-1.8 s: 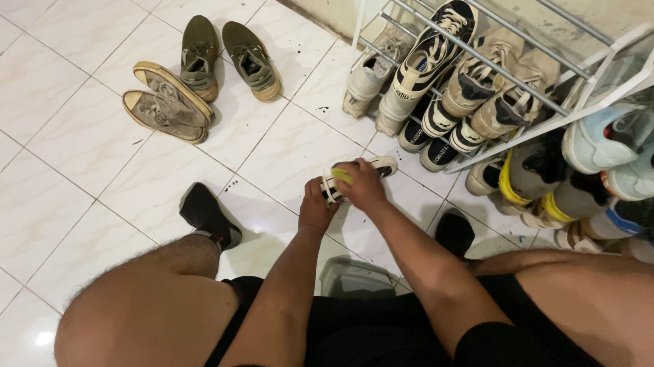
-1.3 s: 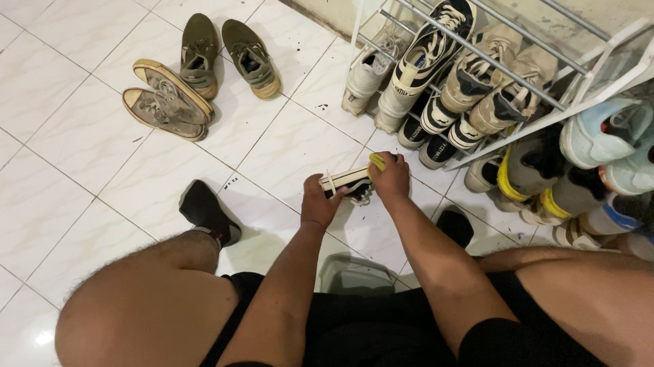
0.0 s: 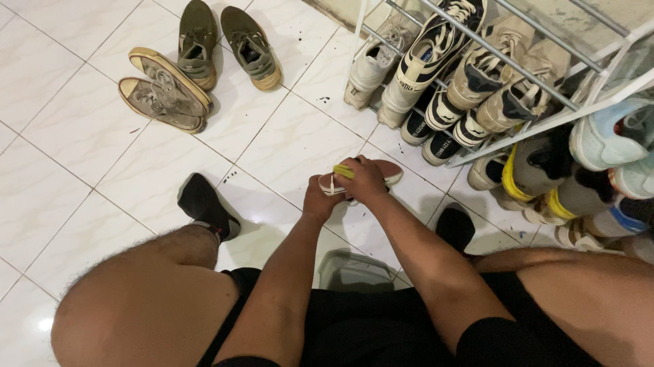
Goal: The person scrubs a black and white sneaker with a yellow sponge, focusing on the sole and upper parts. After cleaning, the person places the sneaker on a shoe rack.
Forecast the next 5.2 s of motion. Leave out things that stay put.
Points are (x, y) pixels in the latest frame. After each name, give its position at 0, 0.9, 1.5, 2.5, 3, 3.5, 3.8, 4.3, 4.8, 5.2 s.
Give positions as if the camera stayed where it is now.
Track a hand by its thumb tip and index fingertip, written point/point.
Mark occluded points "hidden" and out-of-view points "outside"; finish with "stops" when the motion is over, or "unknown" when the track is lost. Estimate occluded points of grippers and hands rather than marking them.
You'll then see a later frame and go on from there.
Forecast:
yellow and gray sponge cloth: (345, 171) (362, 169) (344, 172) (374, 167) (352, 174) (368, 160) (352, 163) (353, 170) (349, 168) (366, 158)
left hand: (349, 196)/(325, 179) (343, 200)/(321, 173) (342, 201)/(323, 178) (331, 206)/(319, 193) (336, 211)/(319, 190) stops
right hand: (336, 177)/(341, 167) (350, 176)/(363, 155) (341, 181)/(339, 166) (373, 173)/(375, 157) (350, 188)/(348, 168) (363, 167)/(367, 154) (346, 167)/(350, 160) (338, 182)/(338, 170) (347, 179)/(348, 159) (367, 167)/(367, 149)

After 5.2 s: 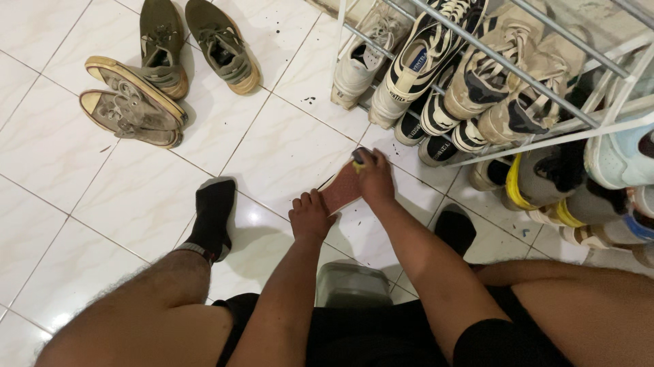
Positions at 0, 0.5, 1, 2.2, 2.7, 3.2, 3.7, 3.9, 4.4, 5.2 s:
yellow and gray sponge cloth: (361, 160) (354, 160) (360, 157) (358, 176) (366, 166) (358, 172) (342, 186) (363, 163) (336, 189) (342, 179)
left hand: (337, 217)/(314, 193) (336, 219)/(316, 196) (330, 226)/(314, 191) (333, 228)/(310, 203) (335, 228)/(310, 203) (332, 228)/(310, 201) (334, 228)/(311, 204) (335, 228)/(312, 204) (325, 222)/(304, 197) (329, 222)/(305, 199)
right hand: (363, 170)/(361, 151) (357, 186)/(349, 159) (362, 162)/(383, 146) (355, 189)/(357, 174) (349, 188)/(364, 161) (356, 187)/(358, 171) (348, 197)/(346, 183) (362, 178)/(363, 163) (341, 205)/(337, 188) (345, 196)/(342, 180)

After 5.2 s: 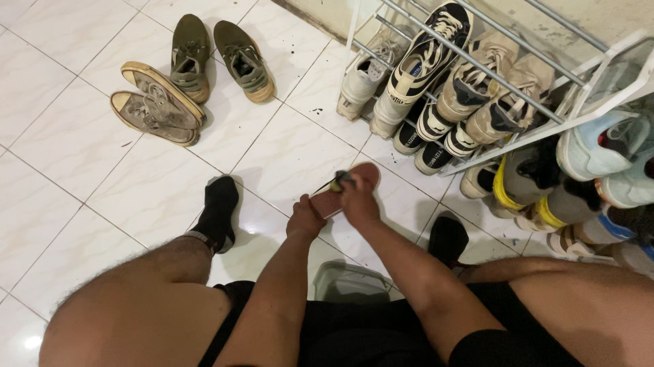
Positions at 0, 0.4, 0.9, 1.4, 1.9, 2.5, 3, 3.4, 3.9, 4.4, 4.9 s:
yellow and gray sponge cloth: (342, 181) (359, 183) (334, 190) (333, 197) (349, 187) (356, 181) (357, 183) (334, 192) (335, 193) (362, 175) (362, 170)
left hand: (328, 221)/(307, 200) (328, 222)/(307, 198) (329, 223)/(304, 196) (328, 222)/(303, 195) (329, 222)/(304, 198) (327, 221)/(308, 204) (328, 222)/(308, 203) (328, 221)/(309, 204) (328, 219)/(309, 202) (322, 215)/(305, 191) (320, 210)/(306, 194)
right hand: (344, 198)/(342, 183) (352, 202)/(360, 178) (338, 208)/(335, 189) (339, 211)/(333, 198) (353, 201)/(347, 186) (354, 196)/(354, 181) (349, 195)/(353, 187) (335, 203)/(334, 193) (337, 205)/(335, 194) (353, 184)/(358, 174) (354, 180)/(360, 169)

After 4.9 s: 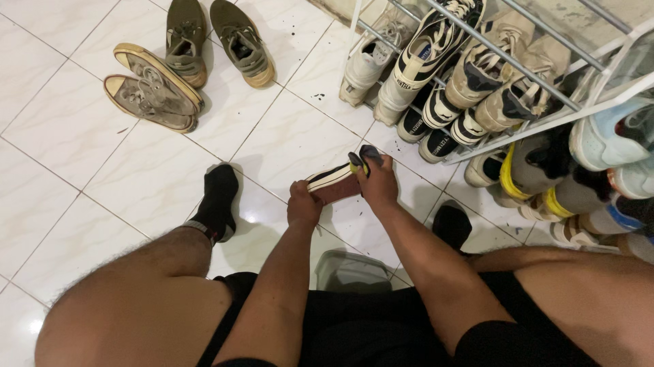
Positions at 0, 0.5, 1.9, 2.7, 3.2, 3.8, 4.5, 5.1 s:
black and white sneaker with reddish-brown sole: (341, 179) (344, 182) (357, 181) (344, 178) (344, 177) (342, 180) stops
yellow and gray sponge cloth: (365, 160) (338, 178) (384, 161) (367, 162) (374, 163) (365, 167) stops
left hand: (322, 201)/(307, 185) (328, 203)/(305, 191) (346, 201)/(328, 181) (328, 201)/(315, 181) (328, 200)/(316, 181) (331, 203)/(321, 178) (330, 198)/(322, 174) (333, 203)/(324, 182)
right hand: (357, 171)/(363, 159) (337, 193)/(339, 180) (381, 167)/(385, 157) (363, 176)/(364, 163) (370, 171)/(374, 162) (354, 182)/(365, 167) (355, 181)/(355, 167) (357, 179)/(361, 165)

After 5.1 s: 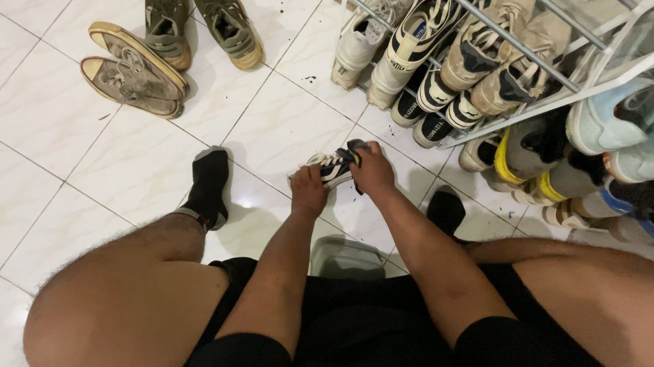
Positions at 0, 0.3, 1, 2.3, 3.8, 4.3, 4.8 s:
yellow and gray sponge cloth: (356, 154) (363, 157) (371, 161) (369, 158) (356, 151) stops
left hand: (329, 190)/(319, 168) (335, 187)/(317, 167) (322, 177)/(327, 168) (330, 191)/(321, 167) (317, 183)/(322, 167) stops
right hand: (352, 165)/(356, 151) (357, 169)/(362, 154) (363, 172)/(369, 157) (357, 178)/(370, 151) (350, 169)/(357, 153) stops

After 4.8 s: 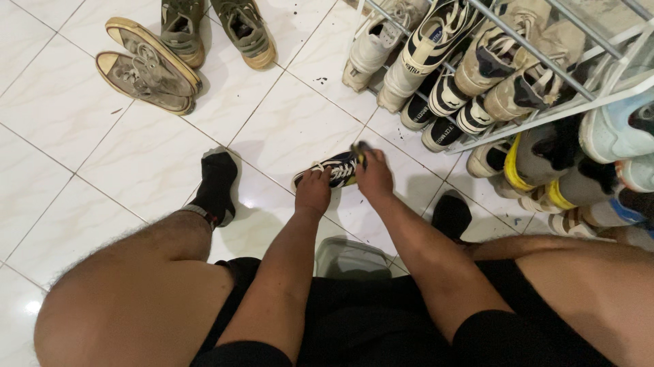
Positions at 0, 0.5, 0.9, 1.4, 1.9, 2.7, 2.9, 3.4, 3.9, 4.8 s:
black and white sneaker with reddish-brown sole: (337, 172) (337, 173) (335, 173) (335, 173) (343, 159) (342, 163) (343, 166) (343, 169) (343, 173) (344, 163)
yellow and gray sponge cloth: (361, 154) (355, 160) (349, 167) (349, 168) (364, 155) (359, 162) (362, 161) (362, 158) (364, 158) (373, 138)
left hand: (324, 184)/(329, 169) (325, 185)/(329, 169) (325, 184)/(328, 168) (331, 182)/(331, 168) (344, 178)/(351, 162) (337, 200)/(341, 181) (337, 203)/(343, 185) (342, 197)/(341, 194) (339, 198)/(312, 166) (329, 191)/(312, 176)
right hand: (358, 166)/(363, 152) (353, 171)/(355, 155) (348, 175)/(346, 162) (343, 186)/(345, 162) (353, 175)/(360, 155) (349, 171)/(362, 156) (353, 174)/(361, 152) (358, 182)/(359, 151) (360, 179)/(361, 152) (363, 155)/(378, 126)

